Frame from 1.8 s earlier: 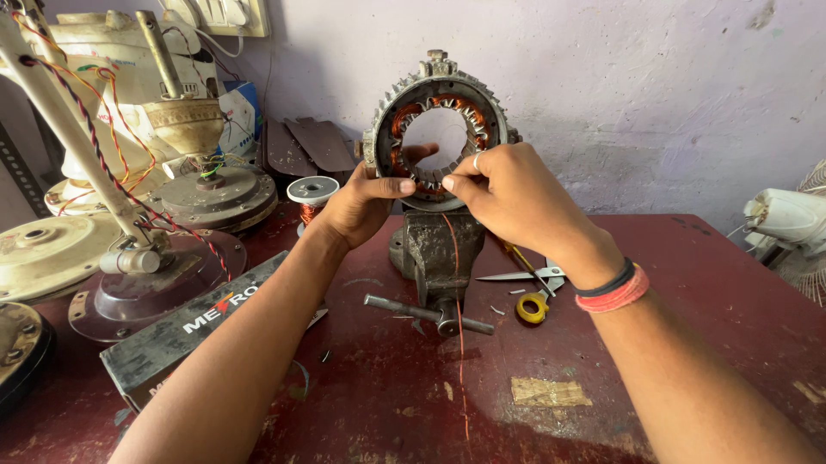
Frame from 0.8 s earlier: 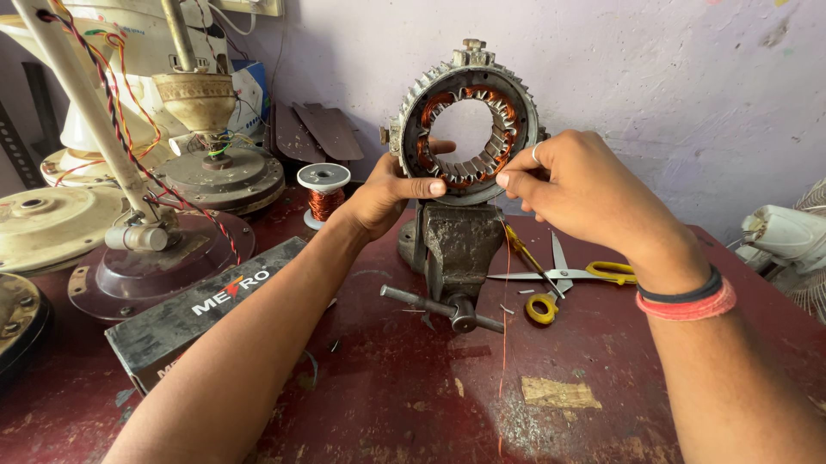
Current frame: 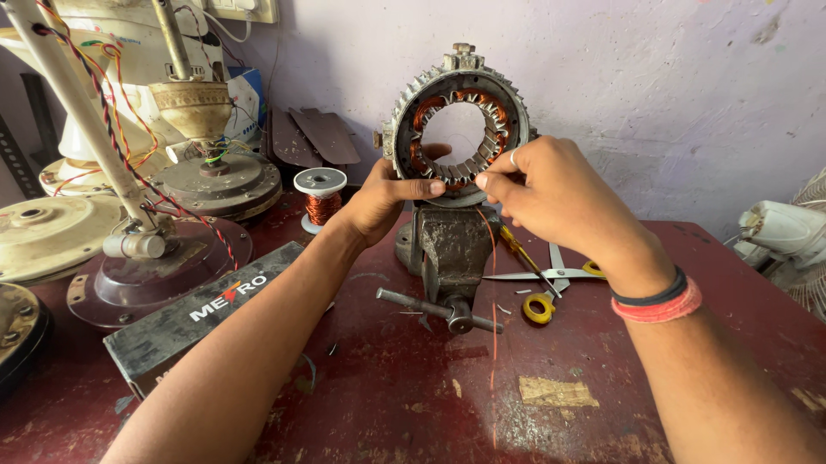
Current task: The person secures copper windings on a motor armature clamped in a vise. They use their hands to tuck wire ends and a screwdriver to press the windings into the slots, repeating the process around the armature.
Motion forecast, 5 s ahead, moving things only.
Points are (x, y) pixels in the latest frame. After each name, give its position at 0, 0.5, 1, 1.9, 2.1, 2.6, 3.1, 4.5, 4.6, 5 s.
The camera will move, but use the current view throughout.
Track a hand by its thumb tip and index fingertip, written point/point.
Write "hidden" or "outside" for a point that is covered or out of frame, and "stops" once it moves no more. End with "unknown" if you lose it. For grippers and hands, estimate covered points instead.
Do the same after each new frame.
loose copper wire strand: (494, 309) (502, 308) (510, 295) (491, 299) (492, 305) (469, 323) (465, 333) (484, 282) stops
left hand: (441, 189)/(446, 153) (441, 187)/(451, 157) (439, 191)/(453, 157) (449, 183)/(441, 166) (455, 188)/(449, 166) (456, 185)/(448, 170) (458, 184)/(448, 167) (456, 185)/(430, 148) (458, 186)/(432, 151) (460, 189)/(433, 155)
right hand: (484, 179)/(484, 183) (496, 187)/(494, 192) (498, 190)/(497, 194) (486, 228)/(507, 242) (488, 241)/(498, 248) (489, 265)/(503, 271) (496, 273)/(505, 284) (480, 177)/(474, 151) stops

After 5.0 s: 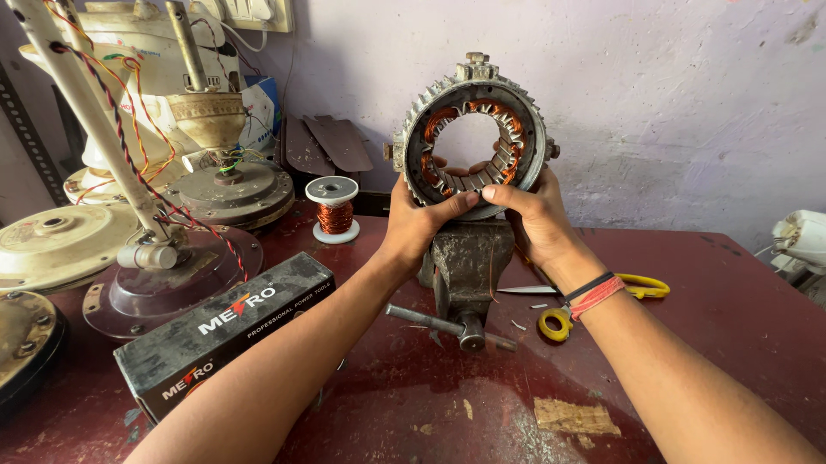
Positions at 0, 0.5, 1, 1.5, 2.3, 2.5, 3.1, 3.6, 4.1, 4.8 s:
left hand: (473, 200)/(445, 164) (469, 197)/(449, 168) (473, 199)/(449, 165) (472, 201)/(444, 160) (475, 201)/(449, 168) (476, 203)/(464, 174) (477, 203)/(467, 178) (419, 223)/(402, 192) (471, 284)/(492, 202) (470, 270)/(497, 193)
right hand: (490, 192)/(493, 157) (490, 186)/(488, 143) (496, 191)/(488, 154) (494, 197)/(492, 167) (493, 200)/(488, 167) (494, 197)/(487, 171) (496, 197)/(488, 187) (490, 201)/(481, 175) (499, 207)/(480, 170) (503, 204)/(482, 171)

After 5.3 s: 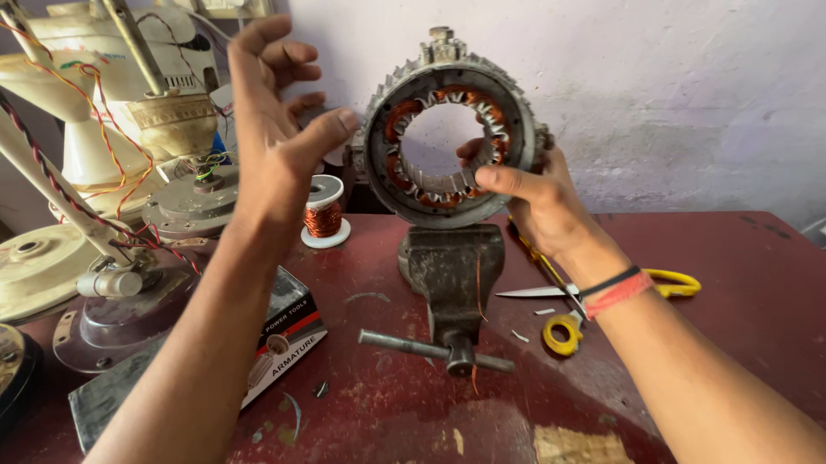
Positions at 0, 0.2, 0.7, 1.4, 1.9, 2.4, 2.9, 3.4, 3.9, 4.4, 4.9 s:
round metal motor stator with copper windings: (449, 140) (447, 91) (442, 105) (445, 188) (447, 181) (448, 171) stops
yellow and black screwdriver: (539, 262) hidden hidden hidden hidden (548, 281) outside (686, 270) (589, 266) stops
left hand: (359, 130)/(296, 37) (405, 136)/(335, 46) (450, 144)/(430, 111) (452, 220)/(440, 198) (459, 211)/(441, 198) (459, 211)/(441, 185) (463, 207)/(444, 176) stops
right hand: (481, 180)/(475, 123) (472, 146)/(472, 96) (460, 149)/(467, 112) (471, 218)/(473, 205) (510, 207)/(502, 181) (558, 301)/(559, 284) (640, 197)/(625, 198) (515, 215)/(514, 202) (476, 206)/(472, 180) (471, 210)/(467, 185) (481, 210)/(476, 190)

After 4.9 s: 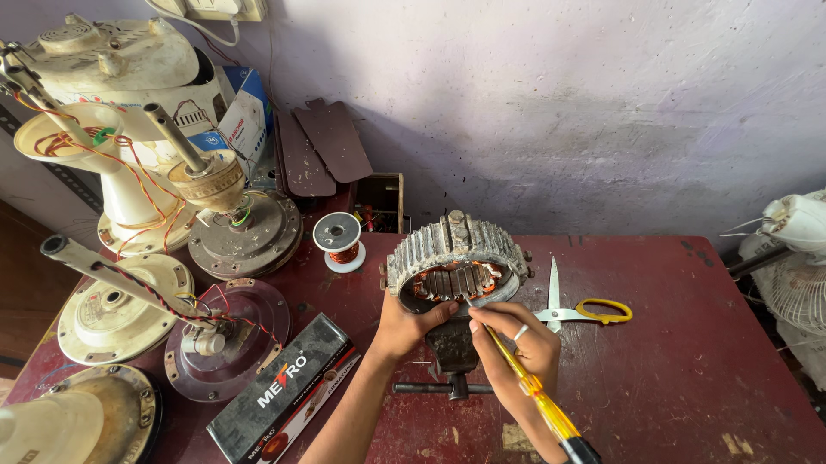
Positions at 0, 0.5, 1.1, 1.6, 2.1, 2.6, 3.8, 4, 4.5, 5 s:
yellow and black screwdriver: (537, 391) (549, 389) (544, 386) (526, 394) (538, 391) (523, 379) (615, 378) (578, 322) (553, 315) (548, 327)
right hand: (475, 325)/(473, 311) (482, 328)/(483, 313) (474, 324)/(474, 311) (468, 328)/(468, 313) (480, 333)/(479, 316) (472, 330)/(469, 311) (565, 301)/(564, 278) (500, 299)/(498, 260) (472, 301)/(467, 281) (471, 303)/(469, 286)

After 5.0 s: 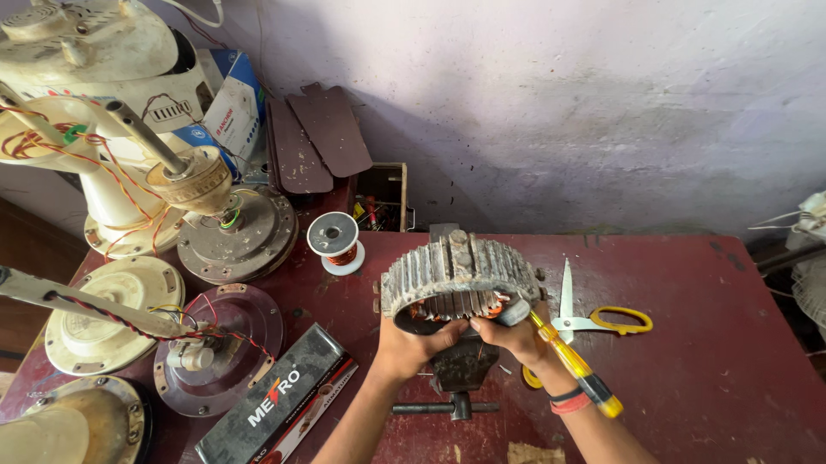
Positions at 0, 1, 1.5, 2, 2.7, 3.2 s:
yellow and black screwdriver: (563, 353) (574, 377) (577, 346) (574, 340) (678, 392) (576, 403)
left hand: (463, 332)/(456, 303) (468, 342)/(452, 302) (464, 329)/(450, 291) (463, 327)/(451, 297) (424, 377)/(413, 376) (493, 392)/(469, 394)
right hand: (477, 323)/(474, 304) (478, 335)/(479, 291) (478, 324)/(474, 283) (477, 323)/(467, 301) (600, 381)/(580, 400) (558, 437)/outside

